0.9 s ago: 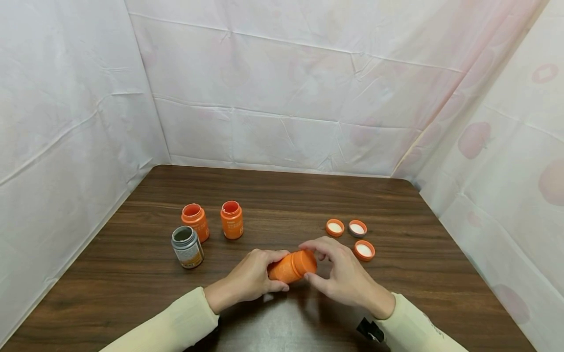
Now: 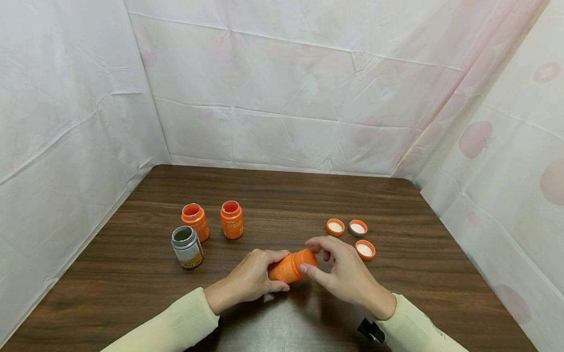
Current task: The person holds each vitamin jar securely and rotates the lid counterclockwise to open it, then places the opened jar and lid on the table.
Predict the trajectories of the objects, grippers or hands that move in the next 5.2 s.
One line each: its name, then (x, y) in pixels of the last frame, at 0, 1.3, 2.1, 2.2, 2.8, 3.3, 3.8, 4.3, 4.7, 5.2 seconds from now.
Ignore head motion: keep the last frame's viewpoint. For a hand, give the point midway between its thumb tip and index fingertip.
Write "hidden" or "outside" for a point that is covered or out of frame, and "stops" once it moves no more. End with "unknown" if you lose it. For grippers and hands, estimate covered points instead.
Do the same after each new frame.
orange jar lid: (307, 260) (307, 263) (308, 263) (308, 262) (308, 263) (309, 263) (314, 263) (322, 258) (326, 258) (330, 255)
right hand: (302, 260) (303, 265) (301, 266) (299, 265) (300, 266) (302, 268) (309, 269) (318, 264) (325, 262) (330, 258)

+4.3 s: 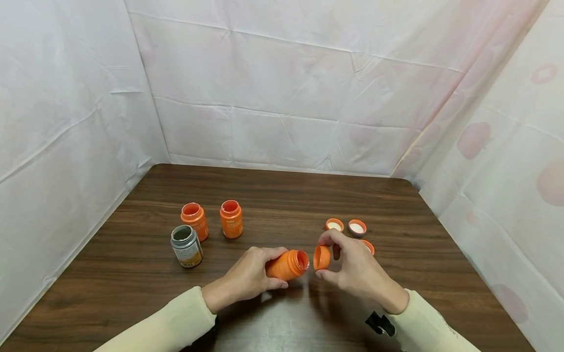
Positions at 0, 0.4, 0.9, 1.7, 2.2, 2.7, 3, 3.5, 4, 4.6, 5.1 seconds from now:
orange vitamin jar: (285, 266) (285, 265) (284, 263) (280, 259) (277, 257) (273, 254) (268, 251) (254, 245) (240, 242) (233, 244) hidden
orange jar lid: (322, 257) (325, 257) (330, 254) (335, 248) (336, 248) stops
left hand: (290, 276) (289, 274) (288, 271) (282, 265) (280, 262) (276, 261) (271, 259) (255, 249) (240, 246) (233, 247) unknown
right hand: (318, 263) (325, 262) (329, 257) (337, 251) (338, 250) (340, 253) (341, 255) (339, 253) stops

